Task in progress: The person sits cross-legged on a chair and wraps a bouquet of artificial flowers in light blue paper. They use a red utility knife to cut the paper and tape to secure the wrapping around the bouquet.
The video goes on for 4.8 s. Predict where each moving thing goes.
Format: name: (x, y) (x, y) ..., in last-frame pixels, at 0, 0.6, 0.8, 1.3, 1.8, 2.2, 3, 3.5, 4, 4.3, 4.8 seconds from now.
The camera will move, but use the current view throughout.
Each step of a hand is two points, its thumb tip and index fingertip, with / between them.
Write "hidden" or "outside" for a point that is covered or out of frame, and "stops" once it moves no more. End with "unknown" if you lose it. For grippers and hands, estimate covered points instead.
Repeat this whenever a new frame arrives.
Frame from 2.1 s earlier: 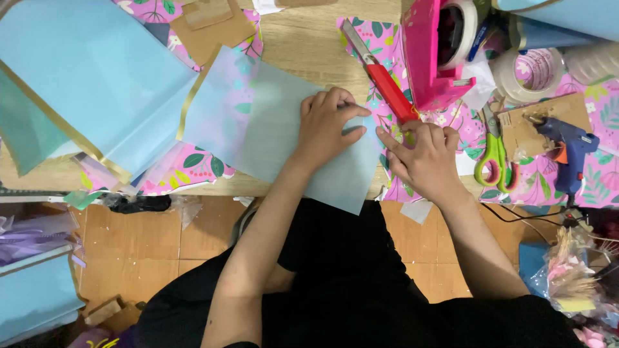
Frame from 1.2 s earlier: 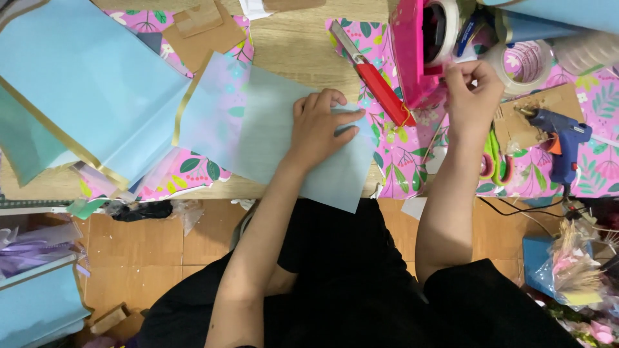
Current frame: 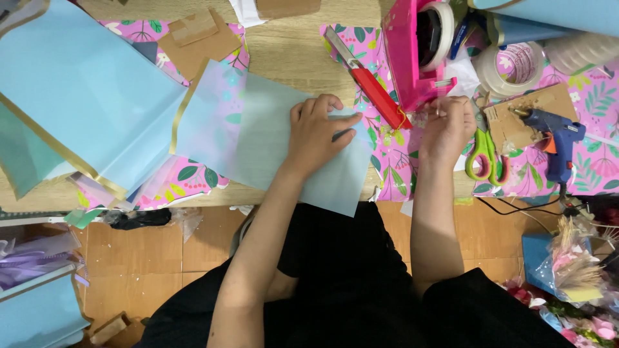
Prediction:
piece of clear tape: hidden hidden hidden (434, 98) (426, 118) (360, 125) (358, 125) (357, 125) hidden hidden hidden
left hand: (353, 133)/(361, 119) (353, 133)/(360, 118) (353, 133)/(360, 119) (353, 133)/(359, 118) (353, 133)/(360, 118) (353, 136)/(357, 122) (347, 125)/(355, 118) (353, 127)/(356, 119) (351, 127)/(355, 113) (346, 126)/(346, 97) (351, 124)/(349, 95)
right hand: (443, 100)/(448, 115) (440, 90)/(442, 111) (441, 91)/(443, 108) (440, 91)/(444, 107) (431, 114)/(434, 110) (367, 131)/(366, 121) (359, 134)/(367, 128) (359, 136)/(363, 128) (360, 139)/(363, 136) (363, 144)/(365, 141) (360, 128)/(368, 122)

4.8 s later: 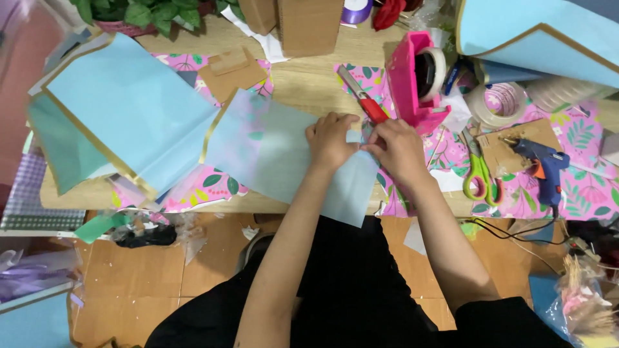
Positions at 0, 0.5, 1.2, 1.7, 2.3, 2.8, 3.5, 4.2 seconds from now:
left hand: (359, 146)/(357, 121) (357, 140)/(359, 122) (302, 194)/(308, 191) (297, 199)/(300, 194) (301, 201)/(301, 193) (349, 223)/(347, 207) (346, 204)/(337, 205) (343, 199)/(337, 194)
right hand: (367, 149)/(374, 143) (371, 163)/(380, 160) (437, 101)/(439, 108) (449, 106)/(446, 115) (436, 121)/(436, 127) (404, 183)/(388, 173) (361, 197)/(365, 194) (363, 197)/(362, 191)

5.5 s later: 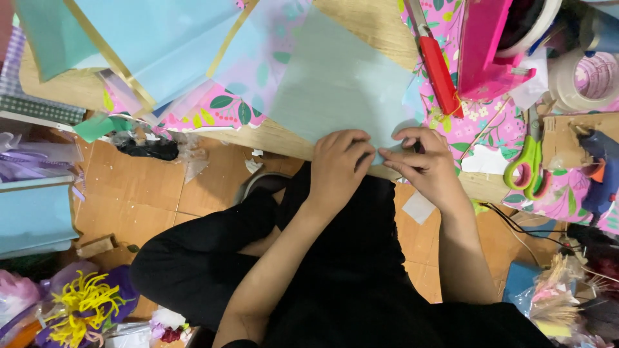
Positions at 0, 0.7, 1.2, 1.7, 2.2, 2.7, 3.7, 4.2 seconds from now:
left hand: (373, 154)/(371, 153) (372, 157)/(369, 157) (373, 155)/(370, 155) (374, 155)/(371, 155) (372, 155)/(371, 154) (372, 155)/(370, 155) (378, 169)/(372, 158) (373, 180)/(370, 159)
right hand: (384, 160)/(382, 152) (535, 80)/(504, 90) (520, 85)/(510, 94) (510, 95)/(502, 112) (508, 94)/(503, 110) (506, 82)/(503, 102) (426, 137)/(421, 128) (386, 150)/(372, 93)

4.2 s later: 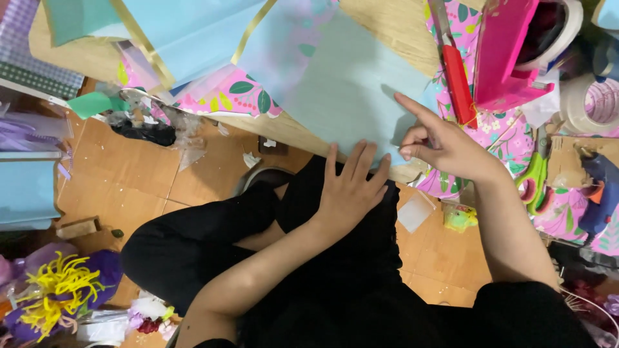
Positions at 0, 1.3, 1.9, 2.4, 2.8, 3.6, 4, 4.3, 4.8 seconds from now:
translucent light blue paper sheet with gold edge: (339, 82) (339, 81) (340, 79) (341, 74) (343, 82) (359, 106) (349, 141) (336, 149) (286, 80)
left hand: (384, 182)/(386, 160) (379, 173)/(387, 158) (377, 171)/(388, 160) (373, 164)/(391, 145) (376, 155)/(377, 164) (344, 228)/(331, 193) (328, 177)/(312, 159) (313, 196)/(295, 156) (267, 174)/(259, 144)
right hand: (404, 153)/(396, 95) (391, 149)/(380, 105) (396, 151)/(396, 95) (402, 151)/(397, 91) (404, 169)/(408, 141) (400, 186)/(400, 186) (364, 239)/(366, 238) (412, 229)/(424, 216) (379, 194)/(378, 174)

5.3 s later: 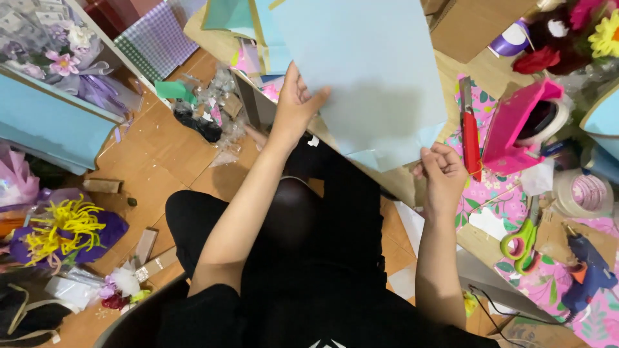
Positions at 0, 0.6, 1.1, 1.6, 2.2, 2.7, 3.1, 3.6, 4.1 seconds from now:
translucent light blue paper sheet with gold edge: (363, 68) (418, 78) (406, 67) (377, 61) stops
artificial flower bouquet with book and cardboard base: (474, 25) (474, 25) (474, 25) (474, 25) (474, 25) (474, 25) (474, 25) (474, 25) outside
left hand: (330, 86)/(313, 53) (421, 97)/(431, 25) (408, 151)/(434, 95) (337, 138)/(383, 123) (333, 134)/(387, 120) (404, 116)/(436, 84) (377, 133)/(389, 95) outside outside
right hand: (424, 150)/(431, 148) (480, 144)/(482, 149) (426, 124)/(427, 125) (384, 164)/(384, 162) (374, 164)/(371, 162) (435, 145)/(463, 147) (556, 74)/(592, 64) outside outside

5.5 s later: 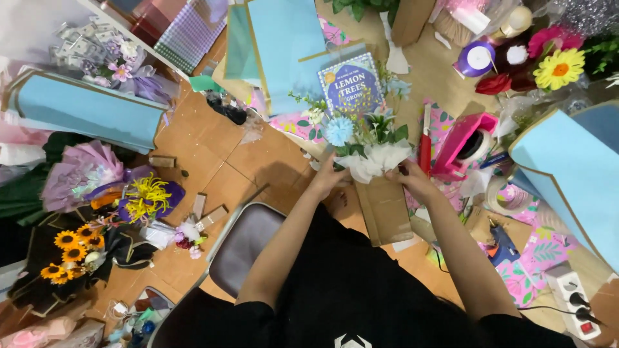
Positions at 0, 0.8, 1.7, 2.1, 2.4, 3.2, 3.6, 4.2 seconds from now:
artificial flower bouquet with book and cardboard base: (366, 140) (359, 126) (351, 116) (351, 111) (353, 109) (365, 112) (365, 117) (365, 123)
left hand: (356, 166)/(342, 145) (344, 150)/(321, 146) (335, 156)/(330, 155) (340, 150)/(334, 151) (339, 148)/(337, 150) (340, 158)/(338, 161) (341, 156)/(338, 159) (340, 161)/(336, 157)
right hand: (382, 178)/(388, 158) (375, 166)/(396, 149) (349, 177)/(387, 136) (346, 175)/(389, 135) (345, 176)/(388, 137) (357, 177)/(396, 140) (359, 184)/(400, 146) (358, 188)/(399, 152)

